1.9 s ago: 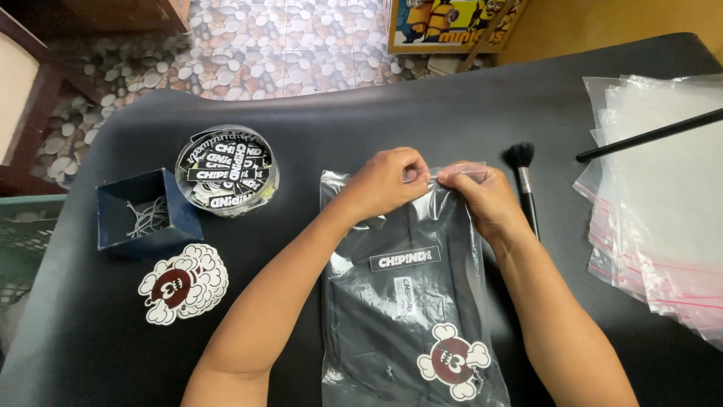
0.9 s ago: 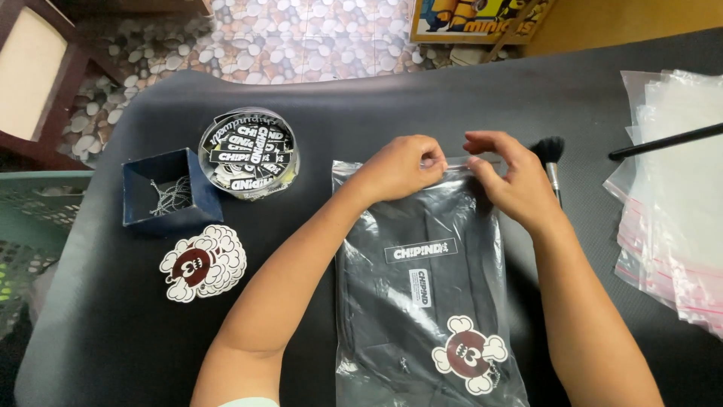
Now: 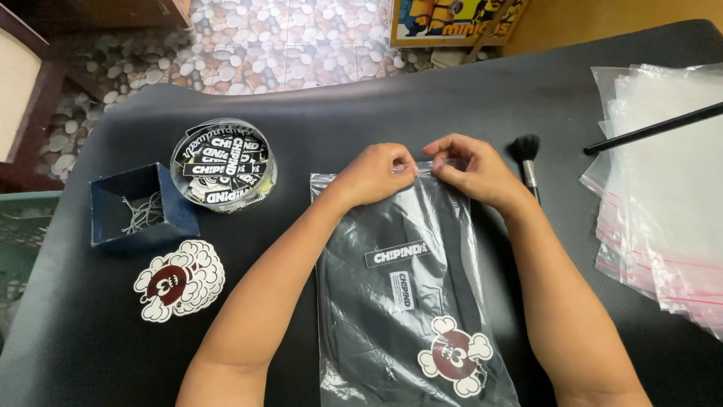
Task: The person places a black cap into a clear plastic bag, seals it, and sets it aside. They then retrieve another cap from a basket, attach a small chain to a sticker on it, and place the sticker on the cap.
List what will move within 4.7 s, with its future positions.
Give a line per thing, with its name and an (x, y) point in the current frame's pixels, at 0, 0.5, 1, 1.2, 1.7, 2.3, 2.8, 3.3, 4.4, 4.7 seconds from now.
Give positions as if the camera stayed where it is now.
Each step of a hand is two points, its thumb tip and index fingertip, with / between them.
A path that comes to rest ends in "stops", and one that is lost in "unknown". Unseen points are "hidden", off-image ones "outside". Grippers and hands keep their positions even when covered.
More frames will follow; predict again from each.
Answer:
left hand: (416, 170)/(411, 174) (418, 171)/(411, 177) (409, 169)/(406, 171) (407, 170)/(406, 174) (408, 171)/(406, 173) (407, 172)/(405, 173) (406, 171)/(402, 174) (371, 170)/(363, 176) (342, 163)/(349, 159) (352, 158)/(346, 167)
right hand: (435, 171)/(428, 154) (431, 176)/(418, 147) (432, 175)/(423, 150) (433, 174)/(425, 153) (433, 173)/(425, 154) (434, 176)/(424, 151) (424, 175)/(413, 152) (427, 178)/(419, 158) (433, 176)/(426, 163) (434, 177)/(428, 162)

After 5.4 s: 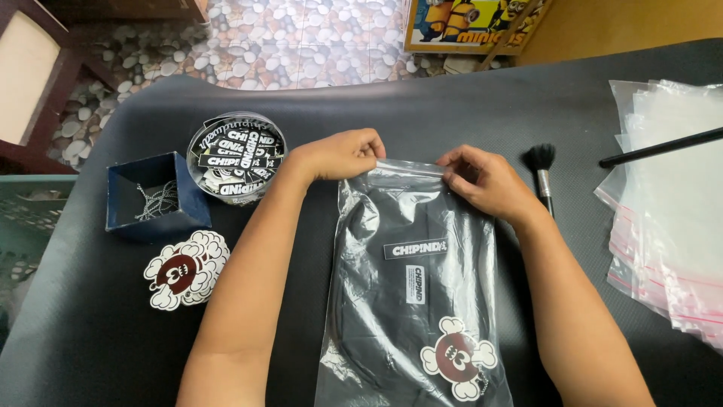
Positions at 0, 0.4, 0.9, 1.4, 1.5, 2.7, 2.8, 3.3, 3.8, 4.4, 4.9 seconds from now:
left hand: (369, 163)/(379, 162) (371, 163)/(379, 159) (383, 168)/(376, 170) (390, 162)/(383, 167) (390, 165)/(383, 169) (402, 163)/(388, 169) (402, 165)/(388, 168) (410, 168)/(394, 170) (416, 168)/(401, 172) (405, 166)/(394, 173) (423, 173)/(409, 175)
right hand: (448, 181)/(441, 168) (448, 181)/(443, 167) (448, 181)/(442, 168) (448, 180)/(444, 167) (449, 180)/(445, 167) (447, 179)/(442, 164) (447, 180)/(441, 164) (447, 179)/(440, 163) (444, 179)/(439, 161) (439, 178)/(433, 161) (434, 179)/(430, 161)

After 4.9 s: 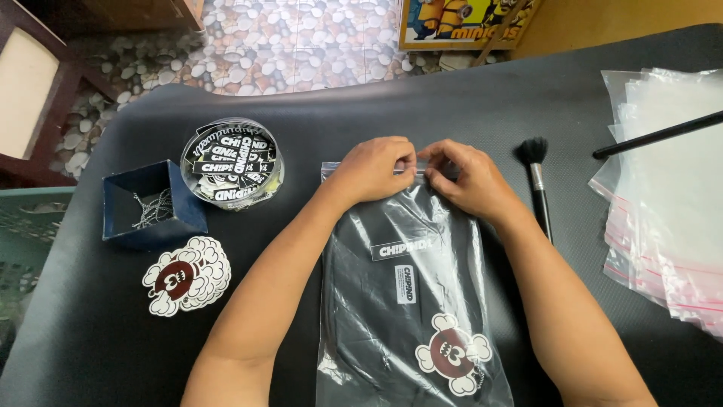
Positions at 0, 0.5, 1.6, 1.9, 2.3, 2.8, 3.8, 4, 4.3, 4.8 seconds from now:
black makeup brush: (539, 188) (539, 188) (539, 188) (539, 188) (539, 188) (538, 193) (529, 343) (579, 257) (584, 255) (567, 228)
left hand: (415, 170)/(401, 173) (401, 170)/(388, 173) (347, 167)/(340, 168) (345, 162)/(335, 164) (382, 204)/(347, 176) outside/(417, 367) outside/(492, 388) outside/(488, 392) outside/(473, 394) (333, 299)/(304, 261)
right hand: (426, 176)/(422, 159) (428, 176)/(422, 153) (441, 173)/(436, 146) (440, 174)/(437, 149) (438, 166)/(438, 143) (527, 200)/(560, 185) (512, 342)/(494, 327) (602, 291)/(604, 281) (608, 302)/(610, 276) (492, 287)/(500, 265)

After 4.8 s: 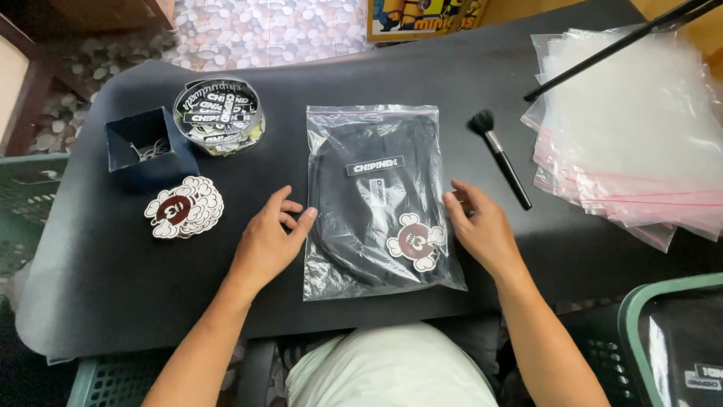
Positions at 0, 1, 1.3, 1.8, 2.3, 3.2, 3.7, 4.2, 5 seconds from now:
black cap in clear zip bag: (378, 197) (480, 214) (646, 263) outside outside outside (657, 343) stops
left hand: (315, 213)/(288, 190) (389, 189)/(385, 163) (503, 210)/(506, 185) (546, 224)/(554, 204) outside outside (603, 350)/(600, 342) (349, 246)/(337, 247) (293, 253)/(290, 258)
right hand: (445, 197)/(452, 184) (526, 243)/(522, 225) (628, 308)/(632, 285) (655, 346)/(657, 327) outside (705, 372)/outside unknown

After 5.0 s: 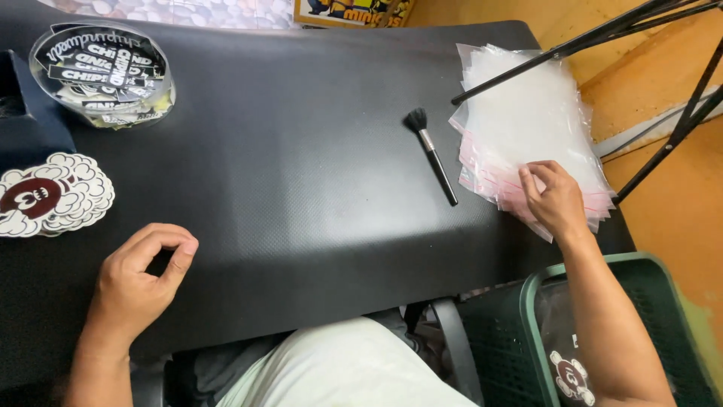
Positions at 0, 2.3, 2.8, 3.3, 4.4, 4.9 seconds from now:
left hand: (191, 245)/(187, 252) (186, 239)/(181, 247) (182, 257)/(180, 262) outside outside outside

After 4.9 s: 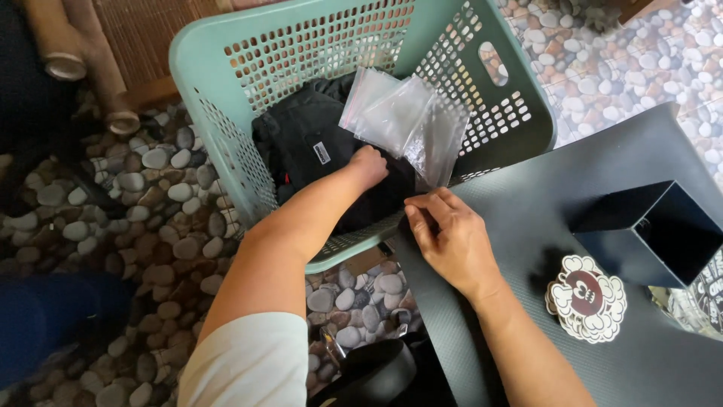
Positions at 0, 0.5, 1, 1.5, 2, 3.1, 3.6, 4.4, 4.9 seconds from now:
black cap with white label: (316, 147) (327, 161) (424, 210) outside outside stops
left hand: (381, 172)/(380, 174) (330, 145)/(331, 138) (382, 105)/(398, 116) outside outside outside (664, 209)/(642, 212) (637, 235)/(628, 225) (721, 229)/(701, 226)
right hand: (409, 207)/(404, 208) (410, 212)/(407, 208) (448, 272)/(461, 184) outside outside outside outside outside outside

